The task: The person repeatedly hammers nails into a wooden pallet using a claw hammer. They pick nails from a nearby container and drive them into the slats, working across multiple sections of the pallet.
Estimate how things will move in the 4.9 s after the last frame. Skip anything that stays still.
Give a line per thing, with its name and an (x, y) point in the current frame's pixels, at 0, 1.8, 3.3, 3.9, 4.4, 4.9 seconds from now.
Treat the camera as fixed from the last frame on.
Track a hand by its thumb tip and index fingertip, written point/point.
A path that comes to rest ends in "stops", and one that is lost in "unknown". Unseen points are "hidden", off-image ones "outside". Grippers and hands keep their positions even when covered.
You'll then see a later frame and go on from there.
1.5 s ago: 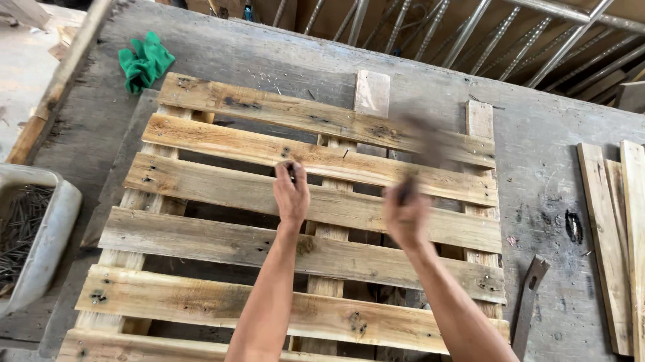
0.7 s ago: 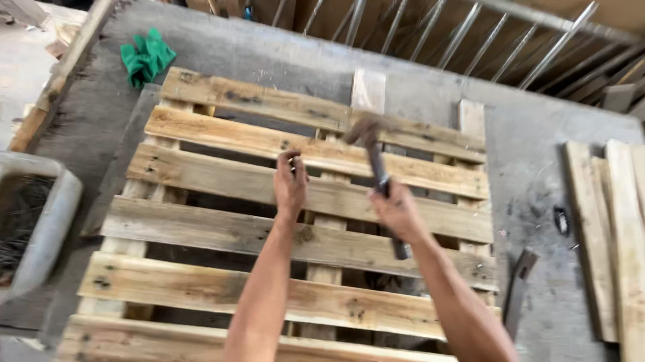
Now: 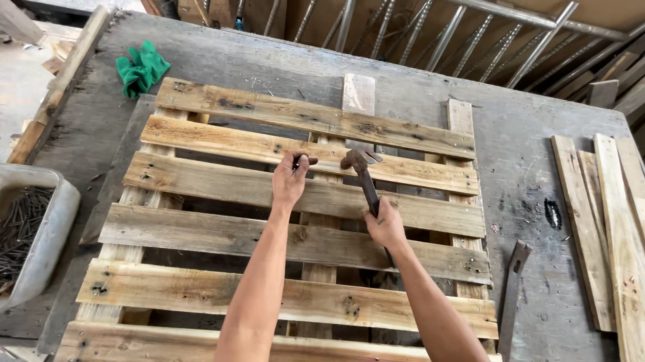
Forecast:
claw hammer: (369, 191) (370, 185) (565, 187) (388, 204) (378, 204) (380, 206)
small bunch of nails: (297, 162) (283, 169) (283, 170) (283, 174) (308, 174) (316, 180)
left hand: (307, 156)/(307, 154) (288, 161)/(286, 161) (286, 163)/(284, 159) (273, 159)/(282, 156) (322, 169)/(320, 167) (322, 176)/(319, 175)
right hand: (368, 213)/(381, 212) (373, 198)/(377, 192) (497, 171)/(490, 177) (374, 222)/(384, 225) (368, 223)/(379, 226) (368, 223)/(374, 225)

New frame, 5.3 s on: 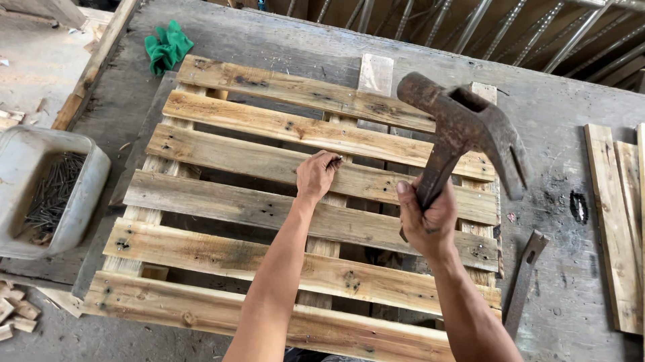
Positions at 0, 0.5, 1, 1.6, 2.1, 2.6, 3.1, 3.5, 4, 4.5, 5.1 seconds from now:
claw hammer: (439, 166) (536, 145) (415, 162) (495, 154) (403, 189) (390, 199) (369, 202) (388, 214) (377, 216) stops
small bunch of nails: (332, 163) (307, 153) (304, 151) (306, 149) (307, 146) (306, 147) (306, 147) (295, 154) (303, 173) (319, 173) (330, 175)
left hand: (340, 161)/(337, 158) (315, 149)/(315, 135) (305, 146)/(303, 134) (308, 151)/(305, 140) (309, 147)/(306, 138) (304, 141)/(303, 140) (306, 147)/(305, 145) (294, 147)/(291, 138) (296, 157)/(304, 154) (332, 169)/(331, 164) (336, 173)/(333, 168)
right hand: (398, 191)/(406, 195) (465, 186)/(472, 183) (409, 196)/(414, 199) (464, 204)/(467, 205) (401, 217)/(409, 217) (384, 224)/(390, 218) (378, 211)/(386, 203) (377, 234)/(387, 235) (370, 237)/(380, 239) (366, 236)/(376, 237) (366, 234)/(377, 237)

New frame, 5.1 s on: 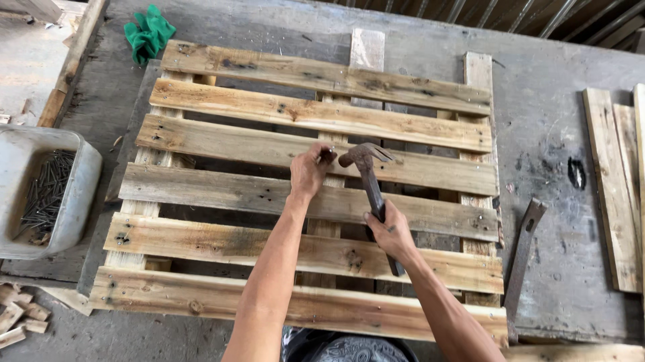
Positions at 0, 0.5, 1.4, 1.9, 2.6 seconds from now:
claw hammer: (373, 193) (371, 179) (543, 125) (489, 140) (567, 153)
small bunch of nails: (326, 156) (326, 157) (282, 139) (281, 140) (273, 140)
left hand: (332, 154)/(329, 149) (335, 159)/(332, 156) (283, 135)/(276, 116) (281, 134)/(276, 118) (272, 131)/(270, 118)
right hand: (366, 213)/(377, 215) (368, 201)/(380, 200) (464, 170)/(468, 171) (465, 187)/(471, 183) (505, 180)/(517, 171)

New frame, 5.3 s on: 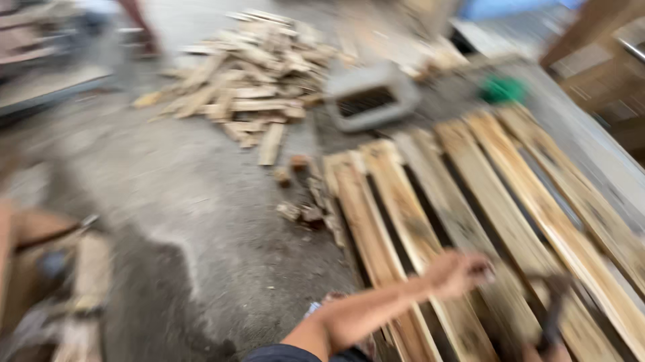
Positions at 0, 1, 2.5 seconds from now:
claw hammer: (552, 320) outside outside
left hand: (488, 280)/(496, 273) (498, 288)/(501, 287) (485, 252)/(496, 230)
right hand: (529, 335)/(537, 342) outside outside

